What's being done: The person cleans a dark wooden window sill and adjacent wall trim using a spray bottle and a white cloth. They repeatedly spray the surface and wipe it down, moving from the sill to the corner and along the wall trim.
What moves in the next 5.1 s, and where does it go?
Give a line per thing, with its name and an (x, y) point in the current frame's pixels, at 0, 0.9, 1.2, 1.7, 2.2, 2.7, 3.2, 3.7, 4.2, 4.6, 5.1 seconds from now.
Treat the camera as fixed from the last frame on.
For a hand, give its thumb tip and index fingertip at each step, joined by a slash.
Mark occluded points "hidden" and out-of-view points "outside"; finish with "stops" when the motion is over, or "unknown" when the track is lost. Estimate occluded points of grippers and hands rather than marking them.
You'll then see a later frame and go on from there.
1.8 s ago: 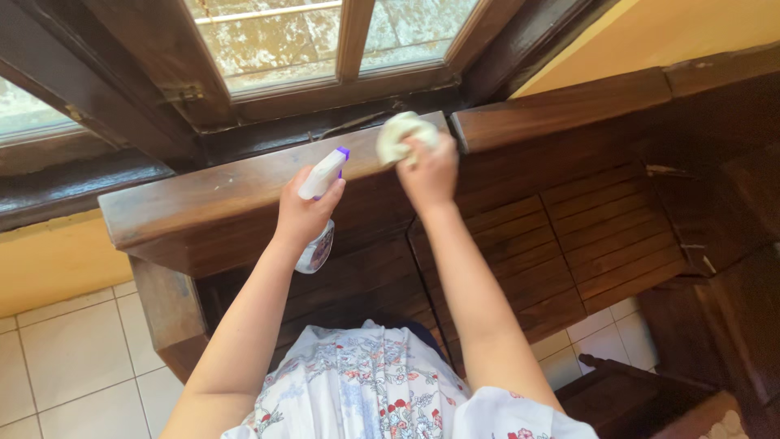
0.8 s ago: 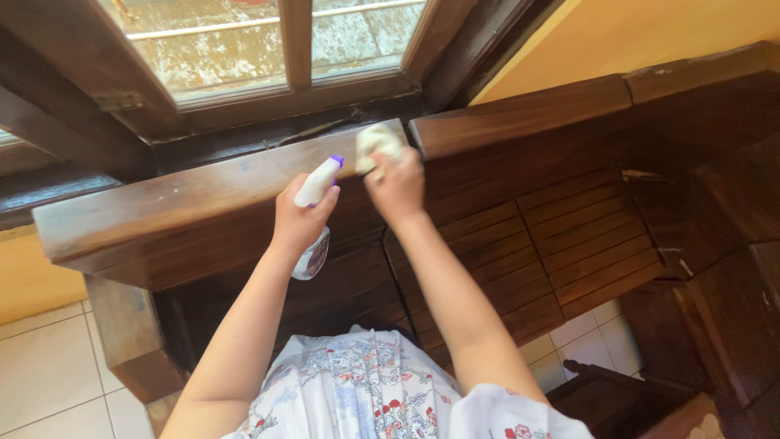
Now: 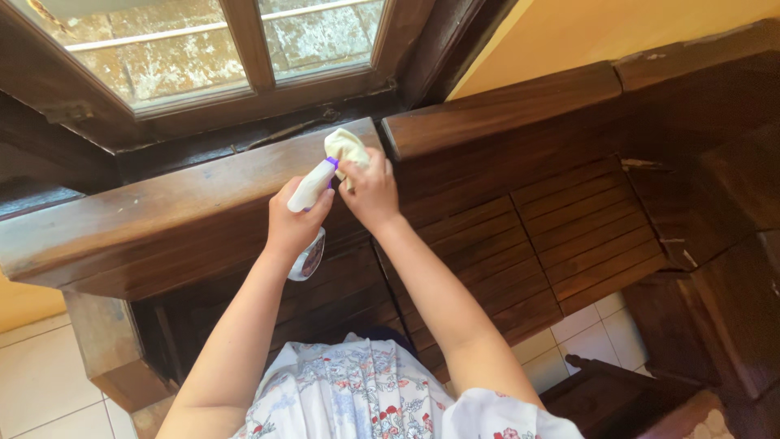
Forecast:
white spray bottle with purple nozzle: (308, 215) (301, 218) (305, 220) (339, 210) (374, 200) (371, 180) (371, 169) (374, 171) (401, 169) (417, 174) (430, 172)
off-white cleaning cloth: (346, 150) (443, 122) (380, 127) (444, 119) (400, 128) (463, 117) (458, 121) (435, 133) (452, 124) (468, 117) (510, 104)
left hand: (331, 192)/(321, 183) (324, 194)/(315, 185) (329, 197)/(320, 188) (364, 188)/(356, 179) (394, 177)/(383, 175) (398, 162)/(390, 154) (399, 154)/(391, 149) (406, 155)/(396, 152) (428, 149)/(417, 147) (441, 153)/(429, 152) (453, 151)/(441, 148)
right hand: (345, 182)/(341, 166) (438, 141)/(442, 125) (378, 151)/(378, 136) (446, 136)/(449, 119) (394, 153)/(394, 135) (460, 132)/(468, 116) (457, 134)/(461, 121) (424, 154)/(430, 140) (455, 142)/(456, 129) (461, 138)/(465, 124) (507, 120)/(515, 106)

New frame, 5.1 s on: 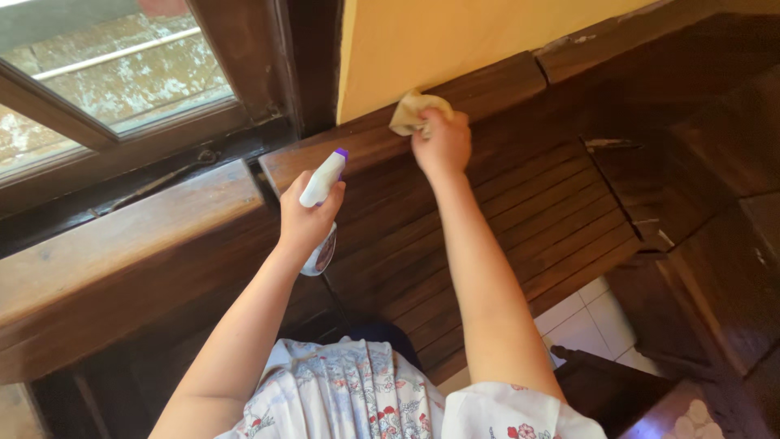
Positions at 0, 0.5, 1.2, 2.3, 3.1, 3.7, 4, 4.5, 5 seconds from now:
white spray bottle with purple nozzle: (319, 210) (339, 199) (354, 193) (345, 181) (391, 169) (404, 166) (408, 167) (399, 158) (392, 157)
off-white cleaning cloth: (418, 113) (413, 114) (435, 100) (419, 106) (453, 100) (480, 89) (476, 90) (426, 113) (499, 78)
left hand: (341, 183)/(330, 180) (359, 175)/(346, 175) (369, 169)/(357, 171) (367, 161)/(358, 154) (408, 146)/(397, 147) (421, 144)/(409, 144) (422, 141)/(409, 140) (416, 138)/(406, 131) (413, 139)/(403, 125)
right hand: (418, 131)/(424, 115) (420, 133)/(418, 117) (432, 118)/(439, 102) (411, 135)/(413, 117) (448, 131)/(450, 111) (476, 111)/(483, 94) (472, 115)/(478, 94) (431, 136)/(427, 121) (491, 96)/(498, 81)

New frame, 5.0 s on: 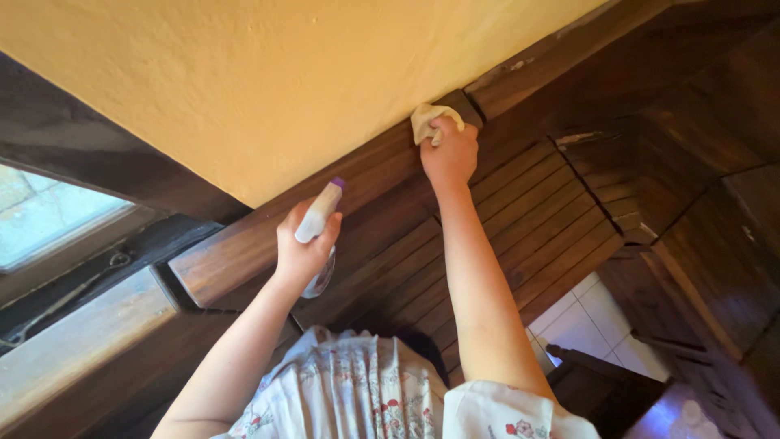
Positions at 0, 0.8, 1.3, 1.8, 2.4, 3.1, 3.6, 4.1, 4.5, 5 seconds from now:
white spray bottle with purple nozzle: (317, 237) (351, 230) (361, 220) (388, 203) (395, 185) (389, 186) (398, 190) (440, 169) (461, 149) (465, 142)
off-white cleaning cloth: (433, 121) (466, 106) (445, 120) (423, 141) (439, 126) (438, 125) (482, 98) (467, 108) (495, 87) (542, 66)
left hand: (337, 215)/(325, 199) (365, 207)/(353, 194) (377, 197)/(365, 186) (405, 182)/(396, 172) (409, 171)/(405, 165) (401, 176)/(398, 166) (417, 178)/(411, 159) (458, 152)/(450, 136) (476, 130)/(468, 118) (482, 123)/(473, 117)
right hand: (428, 140)/(432, 124) (460, 131)/(465, 109) (450, 139)/(447, 122) (427, 167)/(424, 149) (435, 158)/(437, 136) (440, 154)/(440, 136) (482, 117)/(486, 101) (472, 131)/(472, 117) (493, 113)/(495, 97) (539, 84)/(544, 70)

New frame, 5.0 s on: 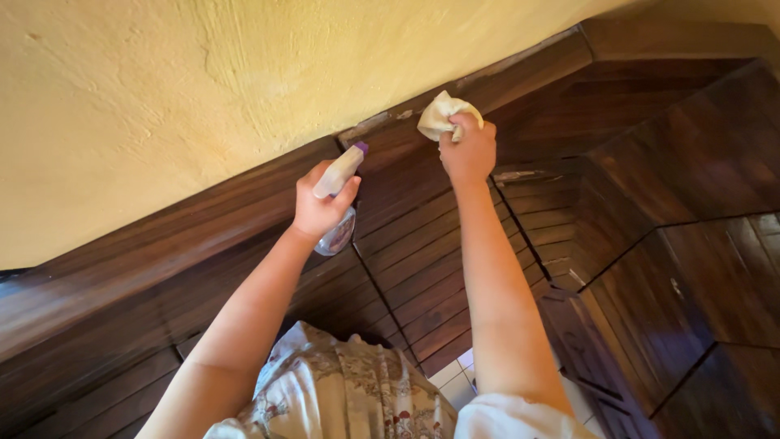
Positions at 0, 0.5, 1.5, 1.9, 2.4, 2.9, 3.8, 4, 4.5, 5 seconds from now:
white spray bottle with purple nozzle: (336, 199) (354, 191) stops
off-white cleaning cloth: (446, 116) (418, 123) (460, 105) (426, 128) (404, 142) (415, 129) (394, 142) (430, 123) (412, 132) (400, 139)
left hand: (356, 179)/(348, 171) (375, 173)/(367, 164) (380, 175)/(372, 161) (382, 176)/(374, 161) (383, 175)/(375, 162) (385, 175)/(379, 163) (378, 178)/(371, 166) stops
right hand: (443, 135)/(448, 120) (421, 143)/(421, 130) (451, 128)/(457, 112) (429, 148)/(431, 133) (397, 171)/(401, 153) (409, 155)/(412, 140) (394, 171)/(395, 153) (433, 141)/(436, 126) (410, 156)/(413, 141) (398, 161)/(402, 144)

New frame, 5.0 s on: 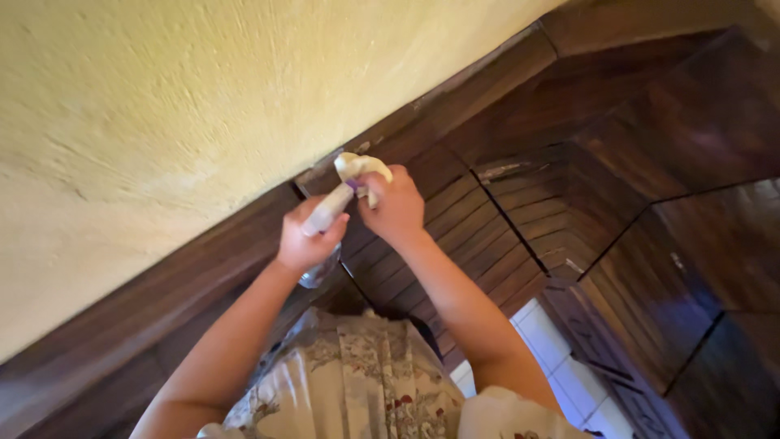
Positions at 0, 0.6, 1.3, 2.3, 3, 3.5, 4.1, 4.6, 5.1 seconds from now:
white spray bottle with purple nozzle: (322, 234) (323, 230) (384, 188) (380, 192) (376, 193) (378, 193) (410, 183) (428, 172) (429, 172)
off-white cleaning cloth: (361, 171) (417, 125) (426, 127) (459, 106) (453, 105) (452, 112) (474, 89) (451, 111) (458, 109)
left hand: (345, 217)/(336, 203) (340, 208)/(330, 198) (404, 165)/(395, 160) (397, 173)/(389, 167) (392, 176)/(385, 164) (395, 177)/(388, 163) (424, 165)/(416, 153) (441, 153)/(433, 142) (441, 152)/(433, 141)
right hand: (363, 193)/(363, 177) (417, 152)/(417, 134) (425, 154)/(427, 135) (461, 121)/(465, 105) (456, 121)/(459, 105) (456, 132)/(457, 117) (479, 109)/(481, 92) (456, 134)/(456, 119) (461, 134)/(463, 115)

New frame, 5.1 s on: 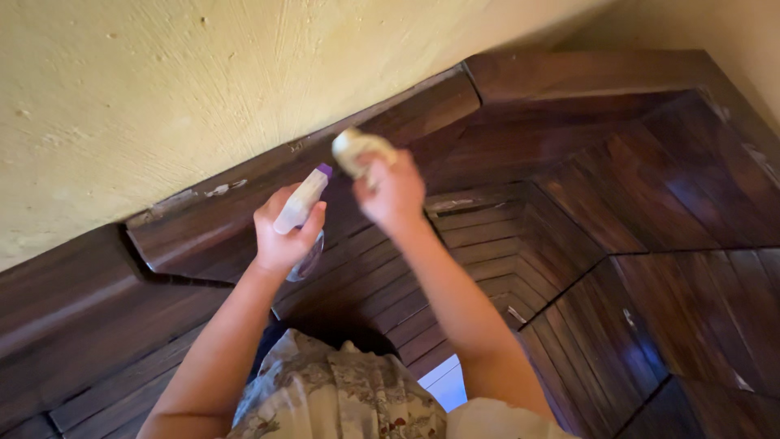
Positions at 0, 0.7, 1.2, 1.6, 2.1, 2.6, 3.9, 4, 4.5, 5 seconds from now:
white spray bottle with purple nozzle: (302, 224) (285, 228) (267, 237) (237, 245) (235, 259) (244, 258) (288, 241) (292, 238) (311, 230) (319, 213)
off-white cleaning cloth: (361, 151) (329, 167) (331, 157) (370, 133) (323, 167) (283, 189) (334, 165) (365, 144) (401, 124) (437, 102)
left hand: (321, 202)/(311, 189) (305, 207)/(296, 193) (291, 214)/(280, 200) (259, 220)/(245, 206) (260, 236)/(243, 221) (265, 238)/(250, 225) (313, 219)/(304, 208) (315, 217)/(305, 204) (335, 208)/(325, 195) (342, 190)/(332, 179)
right hand: (364, 178)/(365, 159) (332, 193)/(330, 176) (331, 185)/(331, 168) (368, 162)/(373, 141) (330, 191)/(330, 171) (292, 220)/(286, 199) (342, 192)/(335, 168) (371, 169)/(366, 143) (392, 160)/(399, 130) (436, 129)/(442, 101)

